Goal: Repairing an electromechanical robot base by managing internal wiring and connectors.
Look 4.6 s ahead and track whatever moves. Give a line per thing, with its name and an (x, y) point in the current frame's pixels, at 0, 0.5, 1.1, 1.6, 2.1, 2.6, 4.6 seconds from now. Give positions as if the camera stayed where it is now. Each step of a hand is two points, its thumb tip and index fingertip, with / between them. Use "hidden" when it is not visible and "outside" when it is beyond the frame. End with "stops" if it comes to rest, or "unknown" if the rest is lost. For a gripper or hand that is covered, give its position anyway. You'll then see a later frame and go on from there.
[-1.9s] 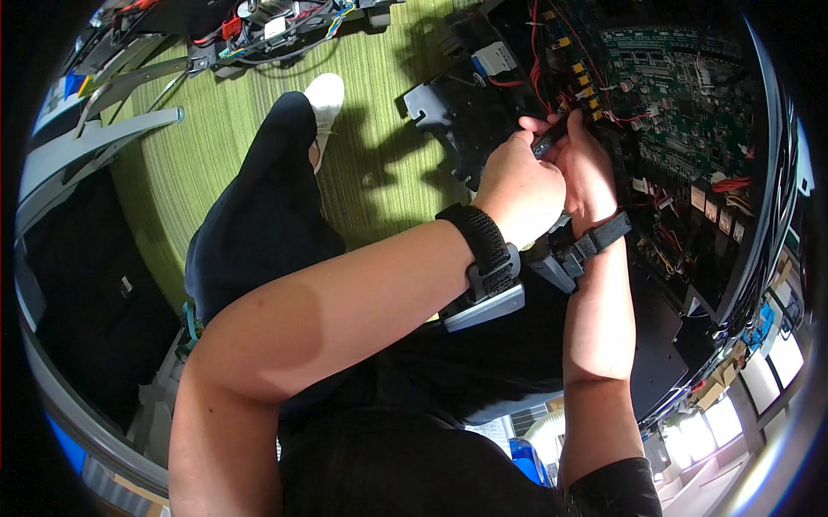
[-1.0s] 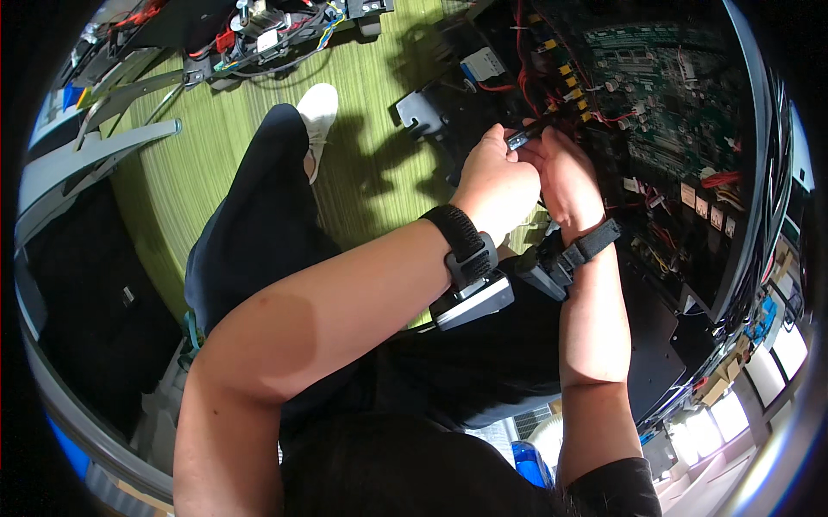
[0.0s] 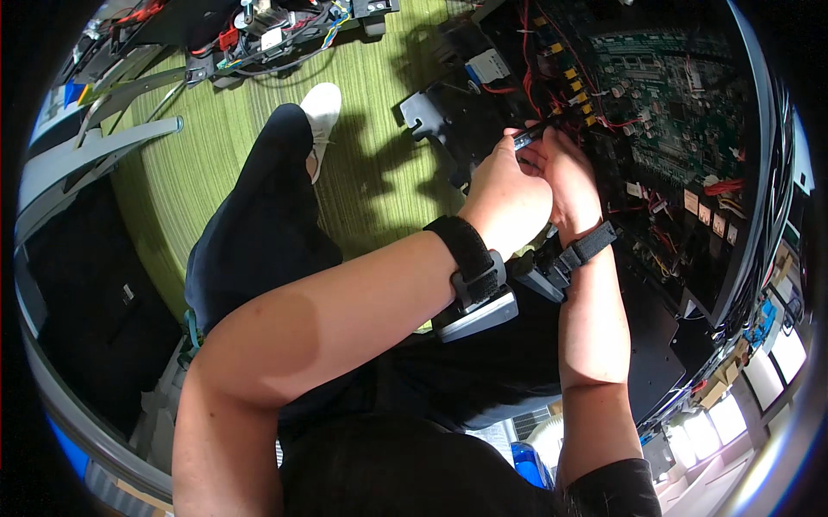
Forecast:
black cable with connector plug: (525, 137) (526, 135) (528, 133) (532, 142) (538, 148) stops
left hand: (526, 186)/(534, 147) (528, 189)/(528, 143) (532, 189)/(530, 144) (532, 184)/(546, 154) (542, 183)/(554, 156) (542, 187)/(533, 152) (535, 187)/(539, 155)
right hand: (550, 127)/(525, 124) (550, 127)/(525, 124) (551, 126)/(527, 123) (552, 130)/(529, 128) (559, 135)/(534, 134) stops

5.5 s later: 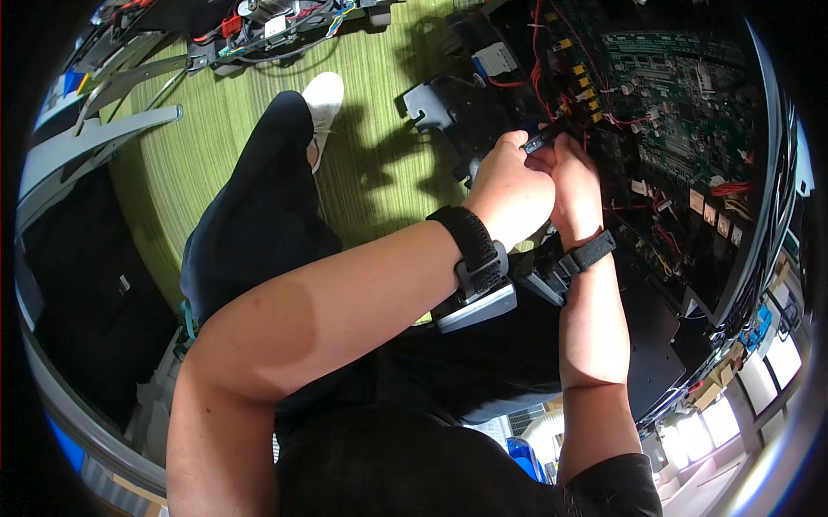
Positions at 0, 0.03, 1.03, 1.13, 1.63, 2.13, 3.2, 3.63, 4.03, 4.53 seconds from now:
left hand: (535, 186)/(526, 137) (535, 187)/(526, 137) (538, 185)/(523, 140) (534, 187)/(519, 142) (516, 174)/(510, 138) (530, 148)/(536, 132) (634, 244)/(590, 174) (616, 343)/(625, 317) (627, 351)/(631, 337) (612, 345)/(619, 327)
right hand: (564, 135)/(540, 138) (564, 135)/(540, 138) (558, 133)/(537, 137) (557, 135)/(536, 138) (549, 145)/(529, 151) (451, 178)/(444, 181) (610, 186)/(585, 162) (573, 162)/(526, 158) (575, 148)/(514, 117) (563, 139)/(540, 123)

